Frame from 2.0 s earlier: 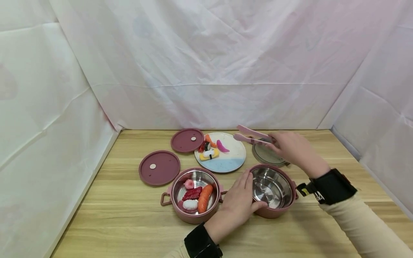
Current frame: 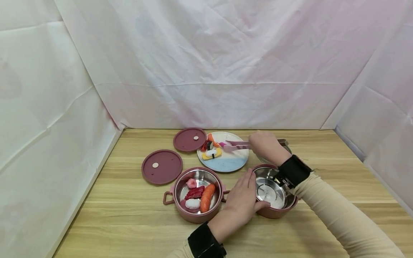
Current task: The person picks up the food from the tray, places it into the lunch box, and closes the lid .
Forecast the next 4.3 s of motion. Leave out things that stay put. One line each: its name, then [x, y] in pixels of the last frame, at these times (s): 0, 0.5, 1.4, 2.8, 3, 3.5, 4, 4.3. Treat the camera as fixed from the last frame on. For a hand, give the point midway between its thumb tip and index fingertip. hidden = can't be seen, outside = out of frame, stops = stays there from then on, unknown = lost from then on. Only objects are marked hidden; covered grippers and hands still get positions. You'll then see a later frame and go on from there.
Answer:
pink kitchen tongs: [243, 145] [251, 141] [293, 155] [289, 191] [290, 192] [294, 173] [260, 147] [243, 141]
purple toy onion slice: [224, 145] [229, 140] [260, 151] [262, 195] [262, 196] [264, 199] stops
right hand: [252, 148] [261, 144] [304, 159] [301, 197] [301, 197] [303, 180] [270, 150] [252, 142]

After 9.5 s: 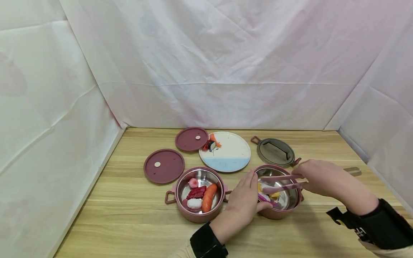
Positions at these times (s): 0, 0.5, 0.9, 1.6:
pink kitchen tongs: [292, 181] [287, 162] [272, 152] [243, 137]
right hand: [298, 188] [297, 169] [280, 159] [252, 137]

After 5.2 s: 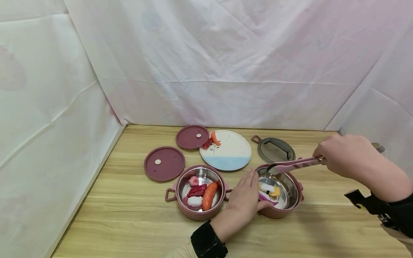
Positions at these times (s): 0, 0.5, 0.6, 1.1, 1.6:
pink kitchen tongs: [303, 163] [299, 170] [299, 170] [299, 164] [274, 138]
dark seaweed sushi roll: [272, 170] [269, 177] stops
right hand: [321, 163] [315, 171] [314, 171] [313, 166] [287, 145]

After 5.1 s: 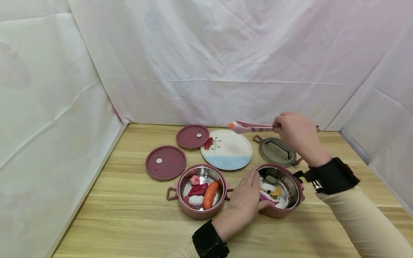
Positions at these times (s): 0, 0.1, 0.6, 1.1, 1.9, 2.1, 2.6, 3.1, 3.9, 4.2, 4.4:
pink kitchen tongs: [261, 128] [268, 129] [299, 155] [308, 187] [304, 188] [305, 189] [305, 192] [306, 185] [274, 154] [254, 147] [244, 144]
orange shrimp sushi: [234, 126] [239, 127] [266, 153] [278, 192] [276, 197] [276, 197] [280, 200] [283, 201] stops
right hand: [276, 129] [283, 132] [321, 160] [333, 185] [323, 187] [324, 188] [326, 193] [327, 188] [289, 158] [267, 148] [257, 143]

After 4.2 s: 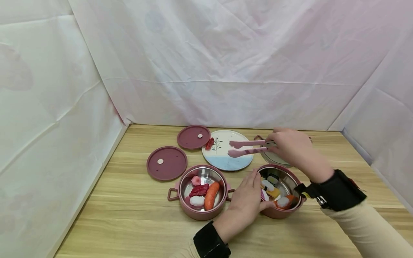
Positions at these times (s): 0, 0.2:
pink kitchen tongs: [255, 147] [246, 145]
right hand: [268, 149] [258, 144]

